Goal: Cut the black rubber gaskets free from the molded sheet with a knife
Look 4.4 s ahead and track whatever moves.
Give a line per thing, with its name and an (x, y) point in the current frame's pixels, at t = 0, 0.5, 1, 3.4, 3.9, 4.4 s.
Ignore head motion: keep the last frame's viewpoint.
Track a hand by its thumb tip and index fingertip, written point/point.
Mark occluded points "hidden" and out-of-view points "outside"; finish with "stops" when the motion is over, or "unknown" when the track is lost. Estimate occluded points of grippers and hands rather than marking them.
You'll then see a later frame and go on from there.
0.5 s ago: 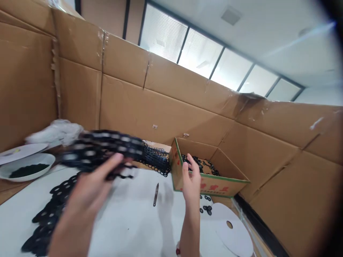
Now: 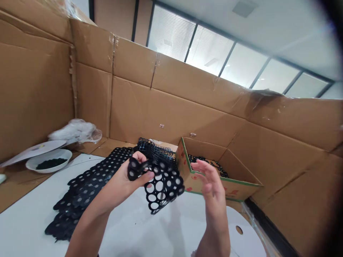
black perforated rubber gasket sheet: (160, 182) (168, 204) (144, 169) (122, 160) (128, 167) (134, 179)
small metal knife: (163, 193) (163, 193) (163, 193) (199, 194) (153, 167) (145, 172)
left hand: (157, 177)/(150, 166) (159, 174)/(153, 173) (136, 149)/(137, 153) (108, 148)/(108, 156) (105, 164)/(104, 166) (131, 166)/(121, 147)
right hand: (203, 182)/(197, 163) (178, 189)/(176, 196) (162, 183)/(166, 181) (193, 201)/(191, 200) (158, 178)/(151, 166) (148, 182)/(141, 178)

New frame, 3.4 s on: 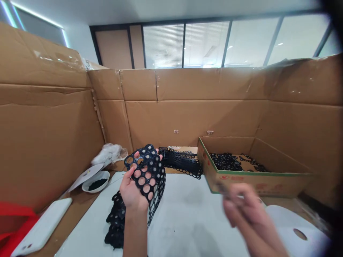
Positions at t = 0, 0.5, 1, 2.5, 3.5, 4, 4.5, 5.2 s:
black perforated rubber gasket sheet: (148, 173) (154, 179) (162, 189) (175, 171) (185, 193) (184, 201) (188, 193) (207, 194)
small metal knife: (229, 194) (177, 175) (171, 180) (177, 186) (200, 215) (193, 210) hidden hidden
left hand: (135, 165)/(137, 172) (136, 179)/(136, 181) (156, 178)/(145, 163) (174, 181)/(164, 155) (187, 193)/(173, 159) (199, 205)/(193, 178) (190, 185)/(192, 176) (195, 185)/(206, 174)
right hand: (222, 203)/(219, 202) (182, 184)/(174, 174) (174, 190)/(168, 187) (178, 193)/(175, 210) (190, 188)/(182, 199) (190, 211)/(176, 229) (192, 195)/(184, 205) (212, 181)/(202, 199)

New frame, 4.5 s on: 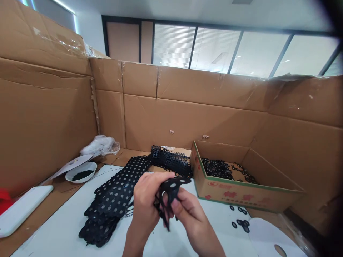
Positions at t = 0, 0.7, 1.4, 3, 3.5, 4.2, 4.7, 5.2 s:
black perforated rubber gasket sheet: (168, 196) (187, 200) (179, 197) (113, 181) (163, 194) (168, 201) (166, 200) (161, 207)
small metal knife: hidden hidden hidden hidden (186, 206) (197, 213) (194, 214) (191, 224)
left hand: (171, 188)/(175, 178) (177, 189)/(190, 179) (182, 186)/(189, 178) (119, 168)/(114, 169) (163, 176)/(158, 174) (162, 177)/(158, 183) (158, 183)/(148, 185) (164, 188)/(159, 179)
right hand: (171, 198)/(162, 208) (193, 186)/(182, 205) (187, 187)/(179, 199) (211, 212)/(207, 213) (170, 190)/(174, 171) (174, 197)/(180, 178) (172, 201)/(177, 180) (167, 207)/(174, 186)

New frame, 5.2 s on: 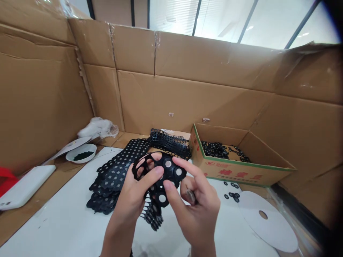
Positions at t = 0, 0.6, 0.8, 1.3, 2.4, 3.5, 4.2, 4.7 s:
black perforated rubber gasket sheet: (160, 181) (162, 176) (153, 177) (148, 177) (157, 170) (171, 169) (154, 170) (158, 179)
small metal knife: (191, 196) (193, 186) (186, 186) (184, 176) (182, 166) (200, 165) (207, 174) (198, 192)
left hand: (162, 164)/(158, 156) (166, 163)/(159, 154) (162, 166)/(155, 156) (163, 169)/(162, 163) (170, 164)/(164, 161) (183, 171)/(175, 175) (163, 165)/(155, 165) (169, 185)/(157, 173)
right hand: (166, 181)/(173, 161) (174, 173)/(175, 159) (165, 175)/(164, 161) (162, 171)/(160, 164) (171, 156)/(169, 166) (190, 151)/(186, 162) (196, 159)/(182, 165) (171, 182)/(169, 165)

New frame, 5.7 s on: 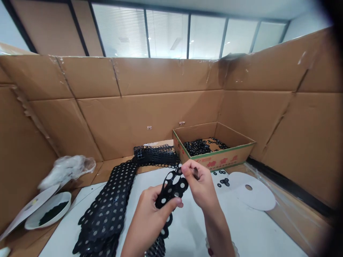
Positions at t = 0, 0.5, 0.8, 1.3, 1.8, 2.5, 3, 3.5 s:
black perforated rubber gasket sheet: (171, 191) (188, 185) (155, 182) (139, 192) (141, 191) (141, 195) (147, 195) (138, 199)
small metal knife: (195, 173) (217, 168) (218, 169) (221, 170) (178, 192) (221, 169) (190, 187) (162, 203)
left hand: (181, 198)/(181, 208) (196, 188)/(194, 204) (166, 181)/(166, 194) (150, 182)/(151, 193) (154, 183)/(151, 196) (152, 181)/(150, 186) (155, 188)/(136, 179) (148, 188)/(136, 181)
right hand: (180, 165)/(182, 177) (205, 159)/(202, 169) unknown

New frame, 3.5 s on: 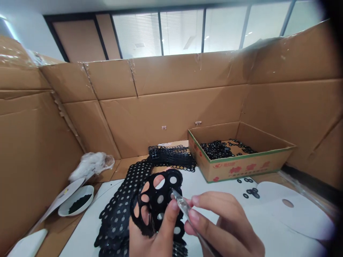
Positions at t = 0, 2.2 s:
black perforated rubber gasket sheet: (158, 202) (154, 191)
small metal knife: (188, 213) (277, 159)
left hand: (168, 192)/(154, 182) (152, 168)/(147, 169)
right hand: (195, 212)/(191, 219) (258, 154)/(257, 155)

